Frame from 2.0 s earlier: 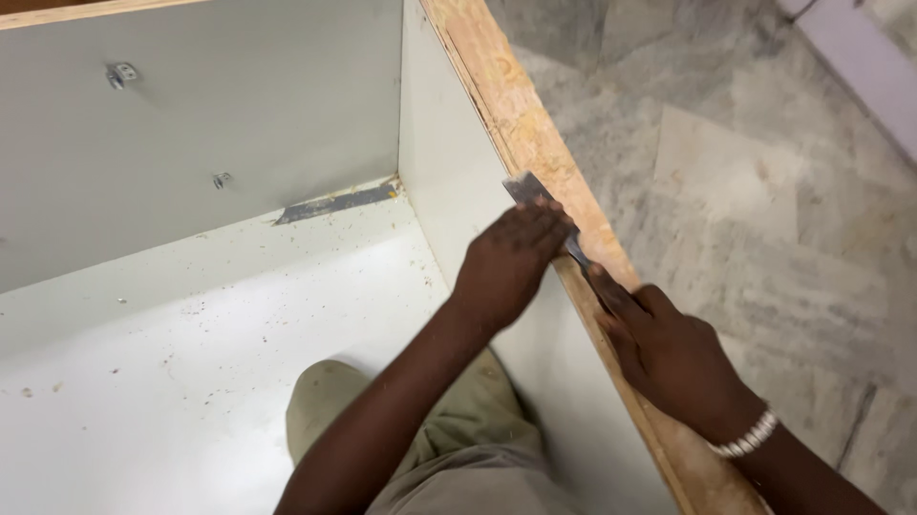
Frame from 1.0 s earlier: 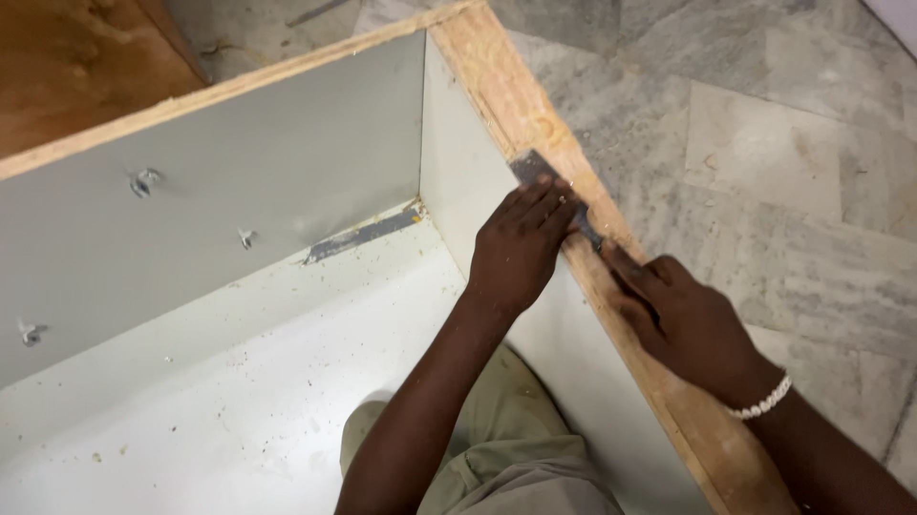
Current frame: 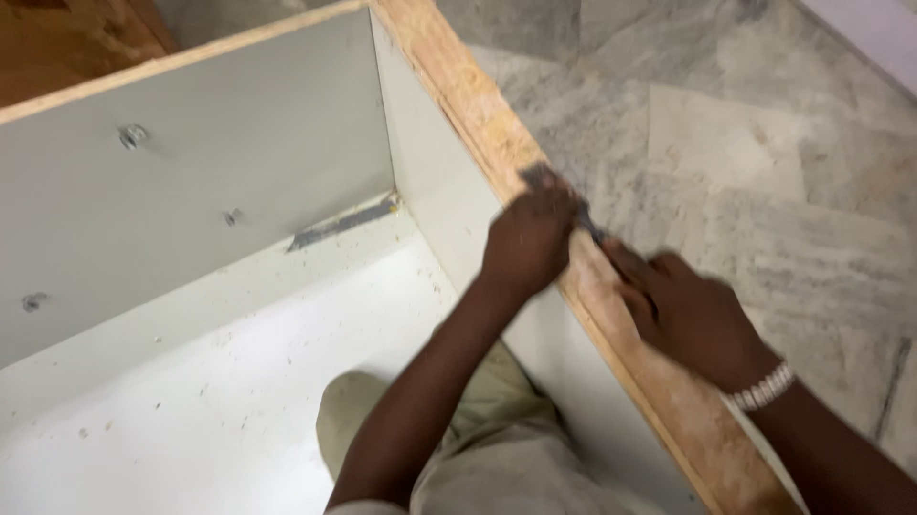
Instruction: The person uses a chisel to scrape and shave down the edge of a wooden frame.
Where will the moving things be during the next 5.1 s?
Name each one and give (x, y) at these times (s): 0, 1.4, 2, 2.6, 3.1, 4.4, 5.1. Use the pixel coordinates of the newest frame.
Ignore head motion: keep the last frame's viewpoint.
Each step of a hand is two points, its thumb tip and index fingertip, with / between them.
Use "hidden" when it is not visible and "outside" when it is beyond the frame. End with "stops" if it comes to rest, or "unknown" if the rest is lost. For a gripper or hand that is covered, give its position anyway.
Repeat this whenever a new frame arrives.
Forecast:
wide chisel with black and orange handle: (589, 226) (568, 219) (577, 221) (590, 223) (549, 213) (562, 224) (534, 192)
left hand: (568, 223)/(577, 201) (547, 219)/(557, 196) (550, 223)/(558, 197) (560, 225)/(571, 199) (525, 213)/(536, 189) (524, 227)/(541, 198) (512, 212)/(518, 175)
right hand: (623, 294)/(612, 240) (603, 286)/(592, 233) (620, 277)/(604, 228) (618, 285)/(605, 240) (587, 274)/(572, 226) (593, 291)/(575, 232) (566, 266)/(550, 220)

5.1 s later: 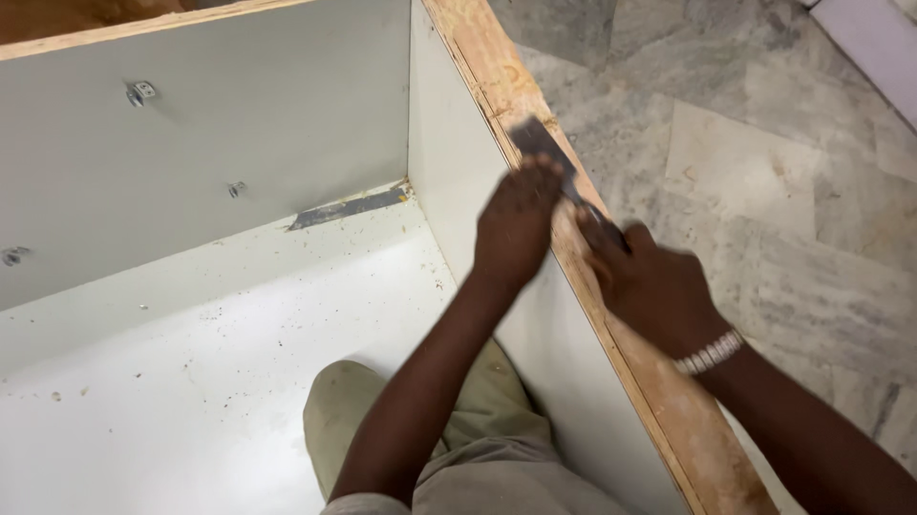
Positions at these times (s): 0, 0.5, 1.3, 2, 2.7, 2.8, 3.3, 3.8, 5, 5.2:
wide chisel with black and orange handle: (572, 192) (607, 253) (601, 232) (582, 194) (608, 223) (596, 204) (578, 175) (568, 184) (606, 203) (617, 197)
left hand: (544, 210)/(557, 172) (599, 246)/(600, 212) (591, 231)/(604, 204) (571, 178)/(584, 150) (590, 222)/(599, 191) (573, 206)/(592, 179) (556, 187)/(574, 159) (548, 184)/(563, 158) (592, 195)/(600, 171) (581, 192)/(602, 165)
right hand: (595, 274)/(586, 224) (648, 311)/(637, 266) (646, 276)/(624, 244) (614, 230)/(601, 196) (639, 287)/(630, 238) (621, 270)/(612, 223) (599, 250)/(593, 196) (592, 250)/(587, 198) (626, 288)/(625, 230) (637, 270)/(635, 220)

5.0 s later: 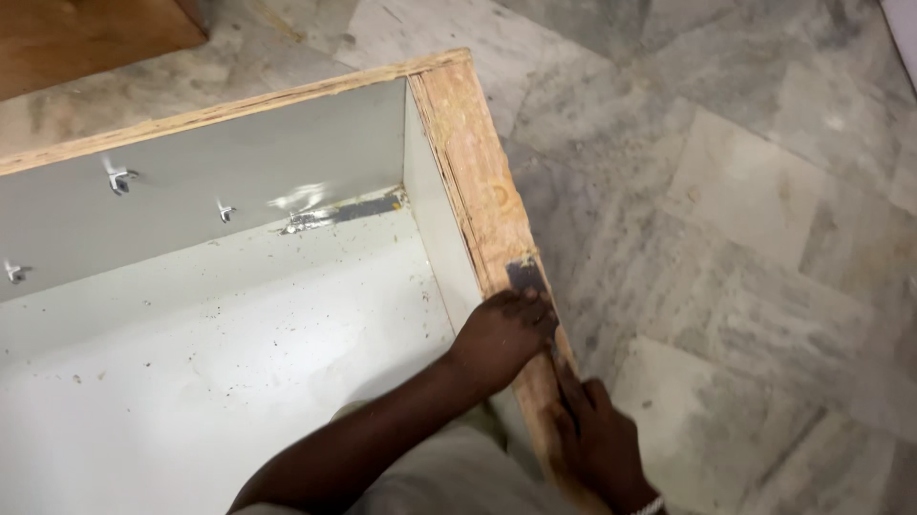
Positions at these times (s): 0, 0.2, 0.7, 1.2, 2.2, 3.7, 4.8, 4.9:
wide chisel with black and orange handle: (549, 340) (557, 344) (558, 331) (549, 340) (545, 337) (519, 314) (508, 302) (515, 307)
left hand: (534, 344)/(545, 318) (525, 341)/(547, 317) (538, 333)/(549, 310) (539, 345)/(543, 323) (524, 313)/(534, 292) (494, 295)/(511, 275) (457, 341)/(458, 317) (377, 385)/(366, 368)
right hand: (554, 414)/(563, 359) (563, 409)/(570, 361) (565, 398)/(570, 351) (553, 416)/(561, 366) (559, 405)/(563, 370) (531, 381)/(532, 342) (514, 355)/(520, 316) (519, 358)/(524, 320)

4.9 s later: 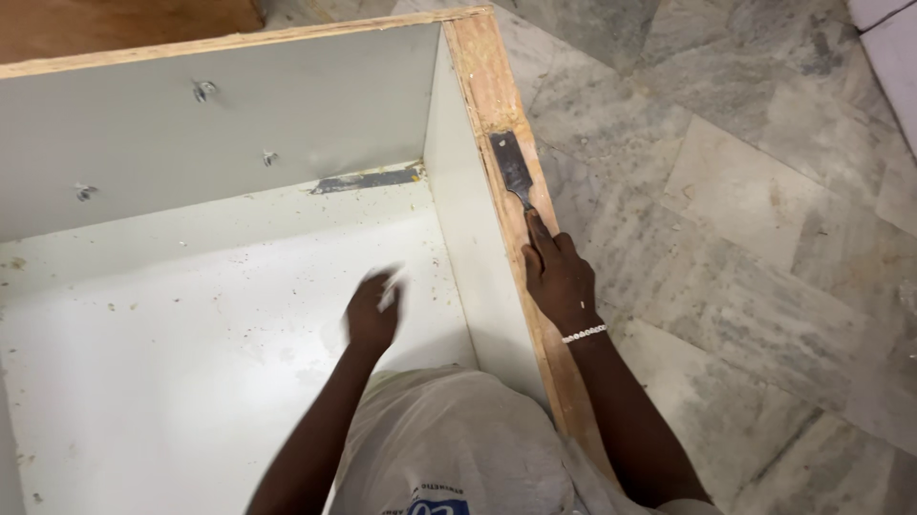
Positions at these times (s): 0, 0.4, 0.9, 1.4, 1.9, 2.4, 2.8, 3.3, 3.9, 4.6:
wide chisel with black and orange handle: (526, 200) (542, 201) (517, 203) (516, 199) (517, 226) (526, 222) (533, 202) (529, 212) (529, 240) (512, 171)
left hand: (398, 288)/(390, 275) (355, 366)/(348, 367) (359, 326)/(344, 316) (539, 231)/(528, 184) (523, 244)/(511, 201) (532, 246)/(523, 200) (543, 226)/(532, 181) (549, 231)/(527, 179) (540, 253)/(527, 205) (526, 199)/(516, 150)
right hand: (526, 250)/(533, 211) (555, 251)/(561, 222) (522, 250)/(525, 211) (525, 249)/(530, 248) (524, 278)/(526, 238) (528, 277)/(534, 236) (535, 250)/(541, 220) (537, 263)/(541, 238) (534, 284)/(537, 250) (516, 232)/(519, 198)

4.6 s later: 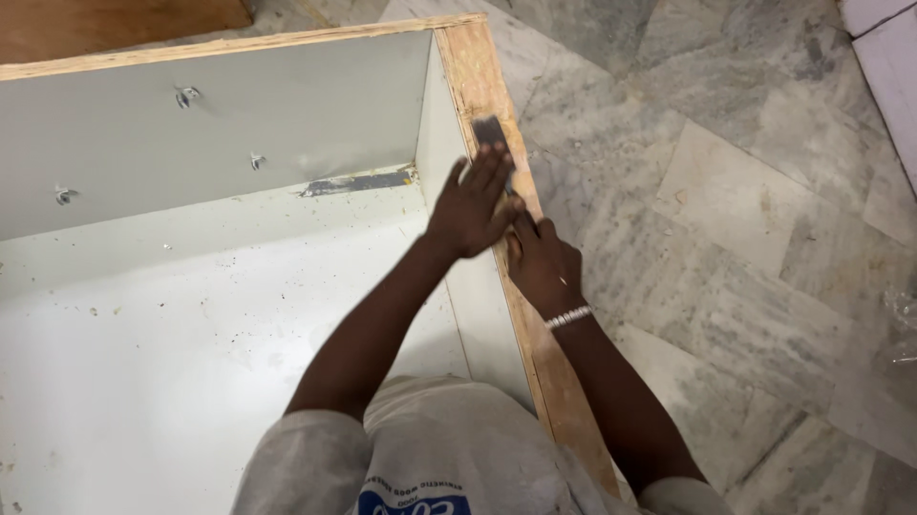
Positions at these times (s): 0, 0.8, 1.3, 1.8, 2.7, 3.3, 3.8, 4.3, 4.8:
wide chisel with black and orange handle: (507, 183) (527, 233) (537, 228) (538, 204) (570, 201) (572, 214) (537, 175) (518, 163) (532, 194)
left hand: (520, 211)/(511, 162) (536, 262)/(523, 207) (551, 257)/(534, 204) (546, 231)/(534, 179) (572, 246)/(582, 197) (565, 250)/(573, 191) (529, 206)/(540, 158) (508, 201)/(520, 146) (522, 229)/(536, 178)
right hand: (511, 244)/(514, 210) (532, 290)/(534, 256) (542, 279)/(546, 248) (541, 250)/(543, 231) (586, 216)/(570, 201) (583, 256)/(590, 218) (547, 230)/(550, 183) (526, 212)/(525, 177) (536, 241)/(538, 204)

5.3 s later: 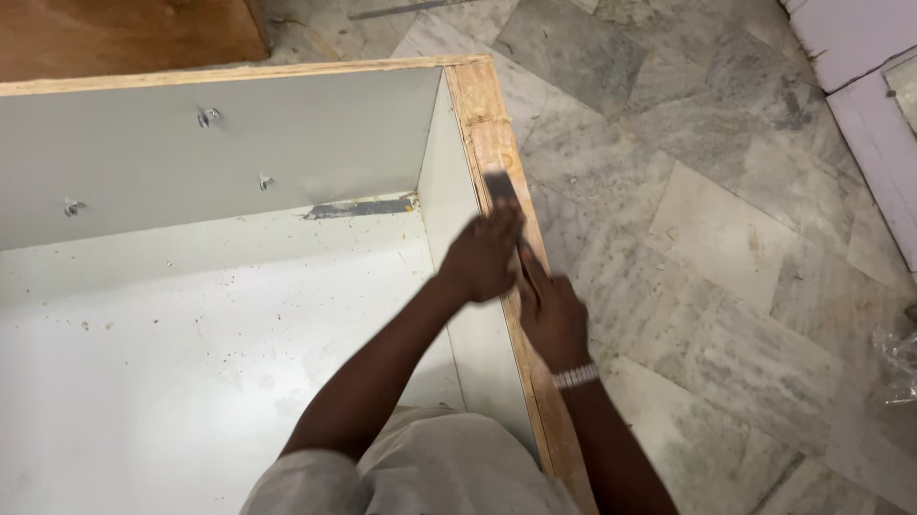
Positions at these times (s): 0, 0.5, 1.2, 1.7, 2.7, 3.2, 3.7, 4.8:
wide chisel with black and orange handle: (517, 233) (516, 230) (518, 190) (526, 189) (525, 233) (537, 203) (539, 208) (506, 227)
left hand: (510, 271)/(519, 214) (499, 252)/(521, 209) (498, 205)/(526, 163) (512, 233)/(526, 180) (521, 281)/(523, 218) (527, 248)/(533, 192) (521, 241)/(537, 192) (498, 263)/(504, 203)
right hand: (522, 285)/(528, 248) (520, 276)/(525, 235) (528, 238)/(532, 202) (524, 236)/(529, 200) (530, 284)/(539, 246) (546, 244)/(554, 214) (565, 225)/(550, 212) (517, 278)/(518, 236)

